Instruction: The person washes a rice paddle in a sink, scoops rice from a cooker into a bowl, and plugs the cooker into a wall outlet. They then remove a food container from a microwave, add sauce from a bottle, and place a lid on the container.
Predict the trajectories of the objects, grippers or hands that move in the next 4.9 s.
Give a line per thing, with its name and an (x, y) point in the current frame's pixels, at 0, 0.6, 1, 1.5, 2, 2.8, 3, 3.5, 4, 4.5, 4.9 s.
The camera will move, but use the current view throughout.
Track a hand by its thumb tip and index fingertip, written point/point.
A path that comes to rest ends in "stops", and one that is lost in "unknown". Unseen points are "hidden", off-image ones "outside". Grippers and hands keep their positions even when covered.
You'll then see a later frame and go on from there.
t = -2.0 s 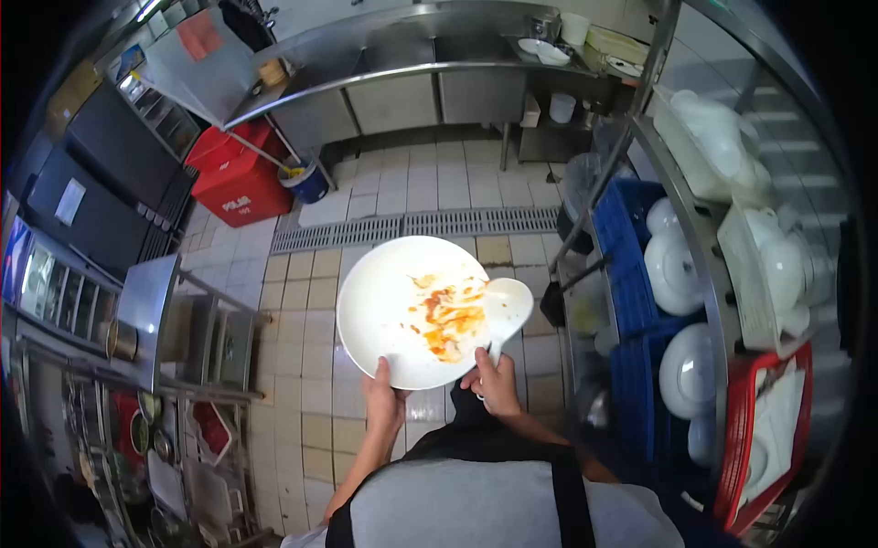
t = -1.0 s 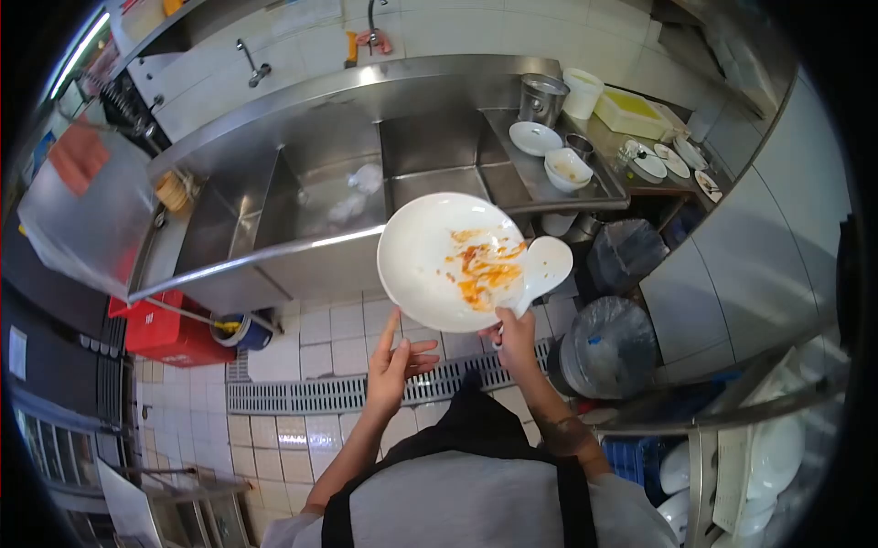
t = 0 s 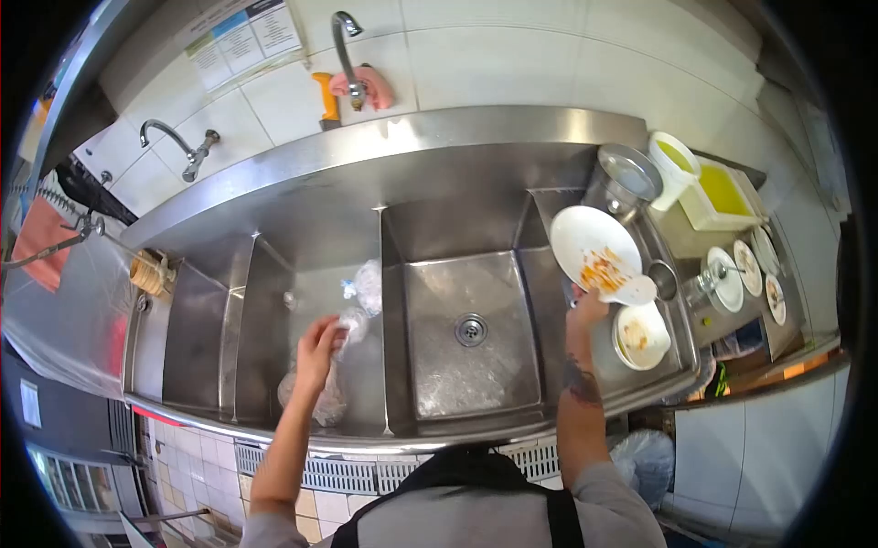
white plate with orange sauce stains: (594, 248) (608, 255) stops
white rice paddle: (628, 292) (631, 296) (569, 287) (477, 224) (416, 196) (423, 234) (422, 237) (487, 275) (483, 291) (498, 292) (500, 294)
blue-green sponge: hidden (628, 173) (628, 173) (628, 173) (628, 173) (626, 180) (626, 181) (499, 252) (489, 283) (509, 263) (513, 279)
left hand: (332, 324)/(338, 320) (360, 108)/(357, 101) (360, 100)/(361, 104) (362, 112)/(354, 108) (411, 195)/(427, 208) (420, 238)/(428, 240) (421, 241)/(431, 242) (492, 272)/(498, 276) (487, 298)/(495, 302) (500, 297)/(503, 313) (503, 308)/(498, 323)
right hand: (593, 283)/(594, 278) (608, 296)/(605, 294) (556, 307)/(550, 306) (475, 245)/(469, 257) (413, 206)/(407, 217) (602, 180)/(609, 178) (632, 220)/(634, 219) (491, 262)/(494, 243) (498, 272)/(486, 264) (506, 262)/(502, 253) (503, 250)/(488, 263)

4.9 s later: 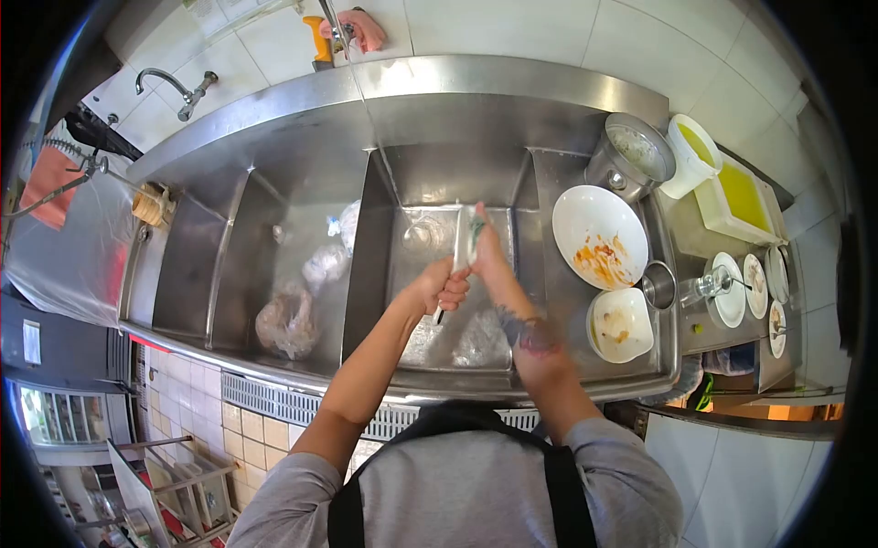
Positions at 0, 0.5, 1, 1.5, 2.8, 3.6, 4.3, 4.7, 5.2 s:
white rice paddle: (460, 249) (463, 249) (457, 232) (466, 240) (387, 151) (375, 133) (426, 135) (386, 149) (358, 119)
blue-green sponge: (475, 236) (476, 212) (480, 210) (450, 207) (613, 138) stops
left hand: (462, 265)/(452, 279) (463, 275)/(447, 285) (449, 240)/(443, 264) (473, 247)/(462, 257) (348, 114)/(377, 114) (362, 108)/(365, 114) (353, 107)/(373, 101) (338, 105)/(362, 102) (348, 106)/(366, 98)
right hand: (474, 203)/(458, 216) (460, 207)/(465, 216) (471, 204)/(472, 208) (435, 213)/(455, 203) (354, 103)/(356, 119) (375, 98)/(361, 107) (361, 97)/(372, 103) (344, 112)/(354, 106) (354, 89)/(370, 97)

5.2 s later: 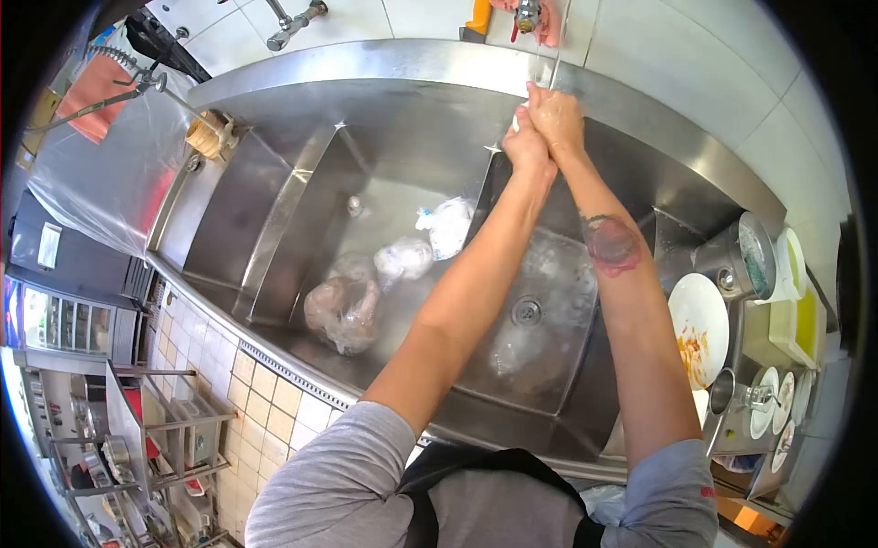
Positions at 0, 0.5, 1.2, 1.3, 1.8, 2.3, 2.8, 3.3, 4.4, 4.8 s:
white rice paddle: (519, 123) (551, 117) (535, 155) (534, 142) (549, 129) (515, 95) (553, 95) (492, 244) outside outside
left hand: (514, 104)/(535, 103) (537, 96)/(564, 103) (514, 103)/(524, 111) (497, 100)/(520, 109) (545, 102)/(563, 110) (501, 87)/(498, 85) (529, 63)/(521, 44) (487, 267)/(494, 277) outside outside
right hand: (526, 87)/(537, 102) (554, 93)/(550, 110) (537, 127)/(527, 126) (528, 120)/(525, 114) (553, 136)/(555, 106) (520, 103)/(525, 97) (546, 85)/(548, 73) (506, 220)/(497, 225) (279, 486)/(279, 486) (249, 505)/(242, 504)

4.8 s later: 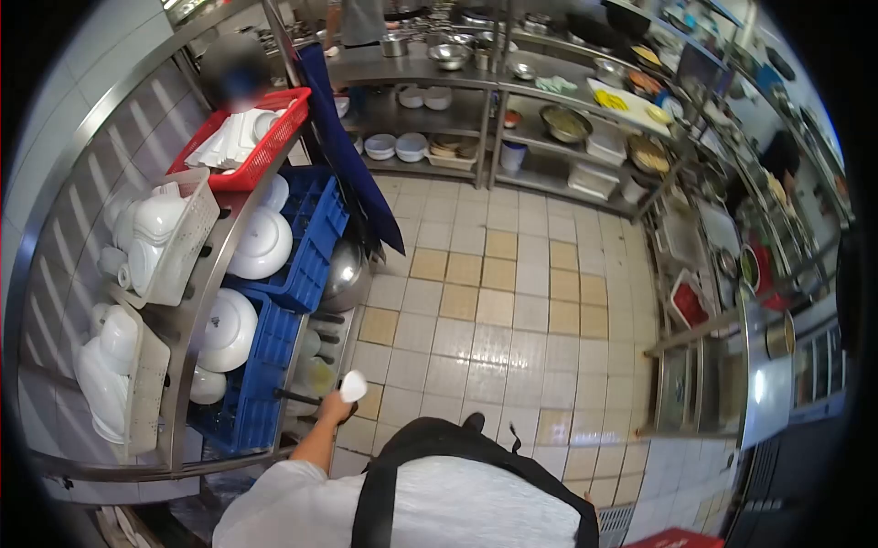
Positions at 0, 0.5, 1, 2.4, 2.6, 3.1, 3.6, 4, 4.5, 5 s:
white rice paddle: (351, 389) (371, 255) (394, 148) (231, 108) (238, 110) (269, 93) (259, 80) (250, 79) (242, 79) (230, 91)
left hand: (351, 401)/(344, 400) (368, 377)/(363, 381) (398, 154)/(403, 160) (246, 110)/(240, 117) (243, 132)/(245, 140) (242, 134)/(243, 140) (218, 106)/(215, 109) (230, 69)/(229, 69) (231, 86)/(230, 88) (231, 88)/(231, 91)
right hand: (577, 507)/(592, 491) (547, 244)/(548, 227) (534, 189)/(537, 186) (242, 102)/(240, 104) (245, 105)/(247, 105) (271, 92)/(273, 94) (260, 80)/(263, 81) (293, 82)/(295, 83) (244, 79)/(247, 79) (231, 92)/(233, 90)

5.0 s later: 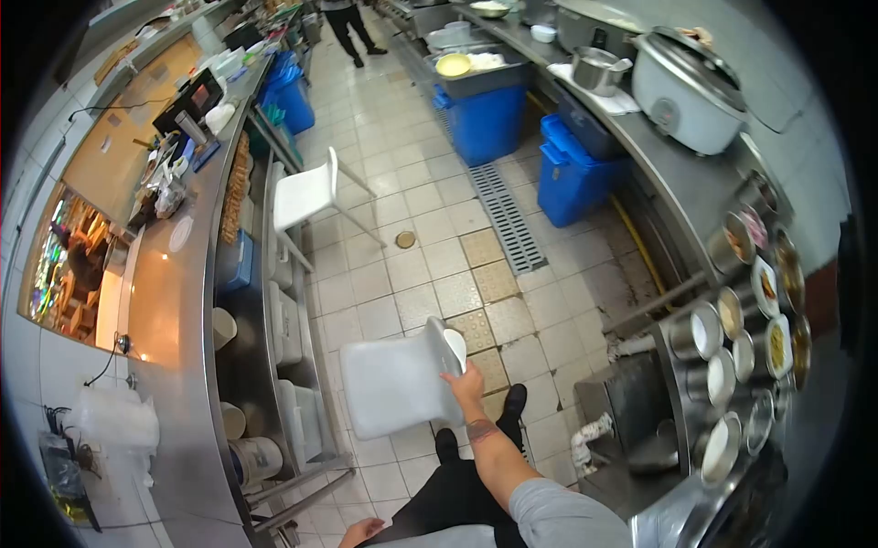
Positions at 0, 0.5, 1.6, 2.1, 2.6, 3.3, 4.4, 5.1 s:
white rice paddle: (456, 349) (476, 285) (569, 227) (428, 117) (337, 69) (310, 66) (157, 186) (168, 183)
white plastic chair: (405, 382) (443, 329) (569, 207) hidden hidden (312, 41) stops
left hand: (383, 518)/(382, 513) (428, 487)/(421, 485) (178, 47)/(228, 19) (232, 2)/outside outside outside (184, 90)/(185, 101) (226, 98)/(224, 98)
right hand: (446, 373)/(464, 364) (478, 305)/(491, 301) (561, 234)/(565, 237) (513, 147)/(520, 148) (337, 65)/(340, 67) (314, 61)/(314, 64) (160, 173)/(158, 176) (223, 91)/(223, 94)

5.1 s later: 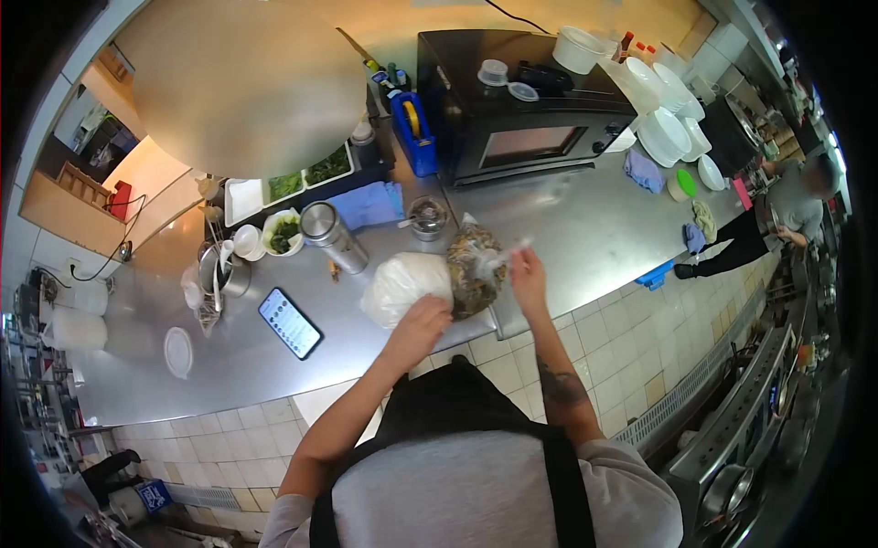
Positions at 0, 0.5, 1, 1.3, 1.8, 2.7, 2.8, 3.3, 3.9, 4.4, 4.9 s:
tied plastic bag of white food: (407, 288) (435, 358) (368, 524) outside outside (105, 405) (105, 385) (112, 364) stops
clear bag of green-brown food: (476, 271) (499, 300) (423, 448) (366, 518) (255, 530) (114, 376) (113, 368) (119, 347) (111, 341) (110, 351) (102, 357)
small crumpled bag of brown food: (200, 297) (200, 297) (200, 297) (200, 297) (200, 297) (200, 297) (200, 297) (200, 297) (152, 295) (103, 332) (107, 336)
left hand: (443, 327)/(444, 317) (390, 340)/(402, 367) (332, 547)/outside outside outside (76, 389)/(84, 399) (81, 373)/(88, 382) (94, 354)/(94, 349) (126, 364)/(121, 347) (123, 371)/(116, 352) (137, 393)/(125, 371)
right hand: (519, 252)/(514, 250) (511, 282)/(511, 289) (433, 453)/(439, 454) (361, 527)/(367, 525) (229, 537)/(234, 535) (88, 364)/(93, 363) (88, 355)/(93, 355) (162, 318)/(171, 313) (162, 303)/(170, 299) (128, 353)/(124, 337) (171, 380)/(166, 370)

